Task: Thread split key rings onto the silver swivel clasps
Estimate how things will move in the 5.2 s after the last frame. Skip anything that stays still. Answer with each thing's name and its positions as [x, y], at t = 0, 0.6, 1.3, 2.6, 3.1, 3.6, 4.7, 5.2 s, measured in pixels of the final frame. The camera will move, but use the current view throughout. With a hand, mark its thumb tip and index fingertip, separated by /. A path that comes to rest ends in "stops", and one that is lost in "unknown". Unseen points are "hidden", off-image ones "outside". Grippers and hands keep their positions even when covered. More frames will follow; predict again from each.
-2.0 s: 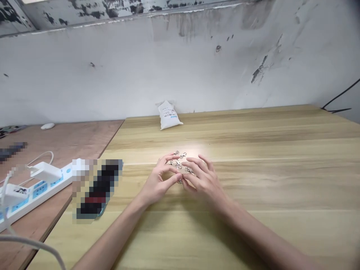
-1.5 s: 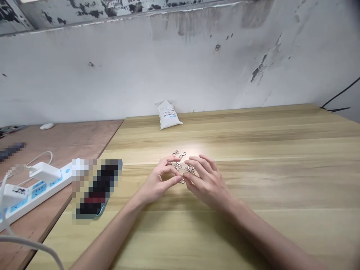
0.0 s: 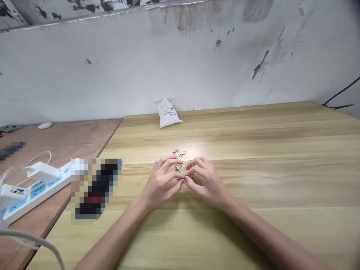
silver swivel clasp: [185, 178] [181, 179] [183, 178] hidden hidden [201, 161] stops
left hand: [180, 178]/[186, 179] [177, 175]/[179, 178] [176, 175]/[180, 179] [178, 180]/[179, 178] [180, 180]/[181, 181] [180, 177]/[181, 180] [182, 183]/[184, 187] [181, 183]/[183, 187]
right hand: [188, 175]/[188, 180] [185, 178]/[181, 180] [186, 175]/[186, 177] [201, 161]/[198, 160] [187, 182]/[183, 179] [186, 180]/[186, 185] [188, 181]/[188, 187] [187, 182]/[188, 187]

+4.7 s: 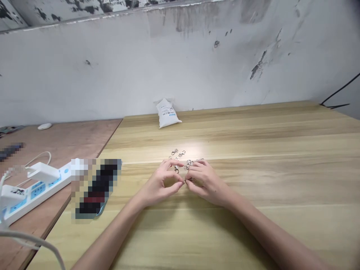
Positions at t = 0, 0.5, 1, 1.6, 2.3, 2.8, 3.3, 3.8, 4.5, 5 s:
split key ring: [184, 181] [184, 183] [163, 170] [163, 170] [163, 170] [163, 170] hidden hidden hidden hidden
silver swivel clasp: hidden hidden [172, 174] [181, 176] [185, 169] [206, 156] hidden hidden hidden hidden
left hand: [181, 183]/[184, 186] [180, 182]/[183, 186] [171, 169]/[173, 171] [175, 176]/[179, 178] [173, 174]/[178, 176] [156, 167]/[155, 170] [162, 168]/[165, 169] [172, 161]/[174, 165] [177, 169]/[181, 171] [175, 172]/[178, 174]
right hand: [187, 180]/[187, 186] [186, 181]/[187, 187] [182, 179]/[182, 180] [183, 179]/[186, 184] [191, 170]/[187, 173] [208, 157]/[204, 160] [202, 163]/[198, 159] [202, 163]/[199, 164] [187, 176]/[183, 171] [188, 172]/[187, 177]

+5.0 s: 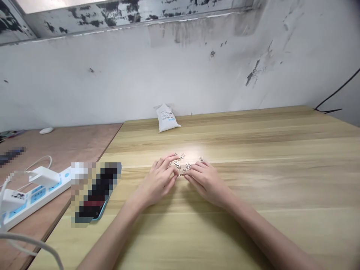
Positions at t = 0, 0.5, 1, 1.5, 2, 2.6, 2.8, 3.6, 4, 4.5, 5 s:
silver swivel clasp: [182, 175] [181, 177] [180, 179] [208, 163] [208, 164] stops
silver swivel clasp: hidden hidden hidden [191, 175] [189, 173] [184, 178] [180, 179] stops
left hand: [174, 175]/[177, 177] [177, 175]/[180, 175] [177, 180]/[182, 181] [161, 176]/[162, 180] [168, 176]/[166, 168] [169, 177]/[172, 172] [177, 182]/[181, 178] [175, 177]/[177, 181] [176, 179]/[178, 179] [174, 177]/[177, 179] [173, 179]/[175, 182]
right hand: [186, 176]/[186, 181] [182, 181]/[179, 181] [184, 182]/[183, 187] [210, 162]/[208, 167] [194, 171]/[194, 174] [187, 175]/[187, 178] [181, 177]/[182, 181] [177, 179]/[179, 183] [179, 177]/[179, 182] [178, 180]/[178, 181] [183, 180]/[180, 183]

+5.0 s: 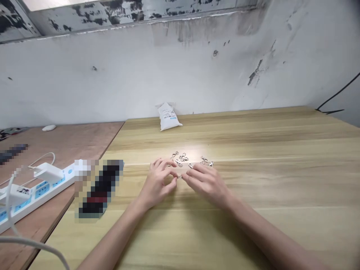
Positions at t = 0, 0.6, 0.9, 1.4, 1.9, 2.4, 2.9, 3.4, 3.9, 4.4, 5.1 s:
silver swivel clasp: [181, 176] [201, 162] hidden hidden hidden hidden hidden hidden hidden hidden hidden
split key ring: [178, 177] [164, 170] hidden hidden hidden hidden hidden hidden hidden hidden hidden
silver swivel clasp: hidden [190, 169] [190, 169] [183, 172] [181, 177] stops
left hand: [175, 177]/[177, 179] [160, 173]/[161, 176] [161, 172]/[163, 175] [171, 176]/[173, 178] [179, 178]/[181, 179] [179, 177]/[180, 178] [177, 174]/[178, 175] [179, 177]/[179, 177] [181, 180]/[181, 177] [180, 178]/[181, 177] [177, 175]/[177, 176]
right hand: [185, 178]/[182, 180] [204, 161]/[202, 161] [194, 168]/[194, 171] [187, 170]/[186, 174] [183, 176]/[184, 179] [181, 176]/[180, 178] [181, 176]/[177, 172] [181, 176]/[178, 176] [183, 177]/[179, 177] [183, 177]/[179, 177] [180, 177]/[178, 177]

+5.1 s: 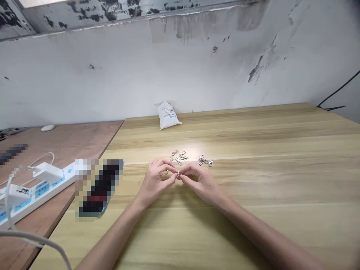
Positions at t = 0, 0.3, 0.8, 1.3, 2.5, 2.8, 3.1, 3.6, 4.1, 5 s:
silver swivel clasp: [178, 175] [178, 177] [181, 181] [186, 179] [180, 176] [181, 176] [184, 185] [195, 164] hidden hidden
left hand: [176, 173]/[177, 174] [176, 175]/[175, 177] [175, 178]/[176, 181] [180, 180]/[182, 180] [179, 177]/[181, 179] [176, 177]/[179, 179] [175, 174]/[178, 177] [161, 172]/[162, 176] [172, 157]/[172, 158] [170, 161]/[168, 160]
right hand: [179, 176]/[177, 176] [178, 178]/[177, 179] [182, 182]/[179, 183] [185, 183]/[178, 183] [184, 174]/[183, 178] [182, 176]/[177, 173] [179, 181]/[176, 177] [197, 164]/[196, 169] [196, 167]/[195, 171] [195, 169]/[194, 173]

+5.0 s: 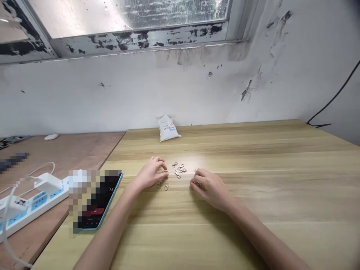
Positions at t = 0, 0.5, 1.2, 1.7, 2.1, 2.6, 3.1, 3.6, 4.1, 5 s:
silver swivel clasp: [168, 173] [168, 175] [186, 179] [189, 188] [193, 194] [194, 194] [188, 181] hidden hidden hidden
split key ring: hidden hidden [184, 178] [186, 184] [189, 189] [188, 192] [179, 186] [186, 188] [179, 186] [170, 182]
left hand: [169, 173]/[168, 172] [169, 171]/[168, 173] [186, 179]/[187, 182] [185, 182]/[187, 183] [184, 187]/[190, 190] [184, 188]/[188, 192] [175, 178]/[179, 181] [182, 184]/[187, 187] [176, 178]/[179, 180] [168, 180]/[169, 182]
right hand: [194, 183]/[193, 187] [194, 184]/[192, 188] [185, 181]/[183, 178] [188, 181]/[187, 187] [187, 189]/[189, 197] [188, 190]/[189, 199] [189, 181]/[186, 185] [186, 191]/[184, 193] [185, 191]/[182, 189] [183, 196]/[181, 195]

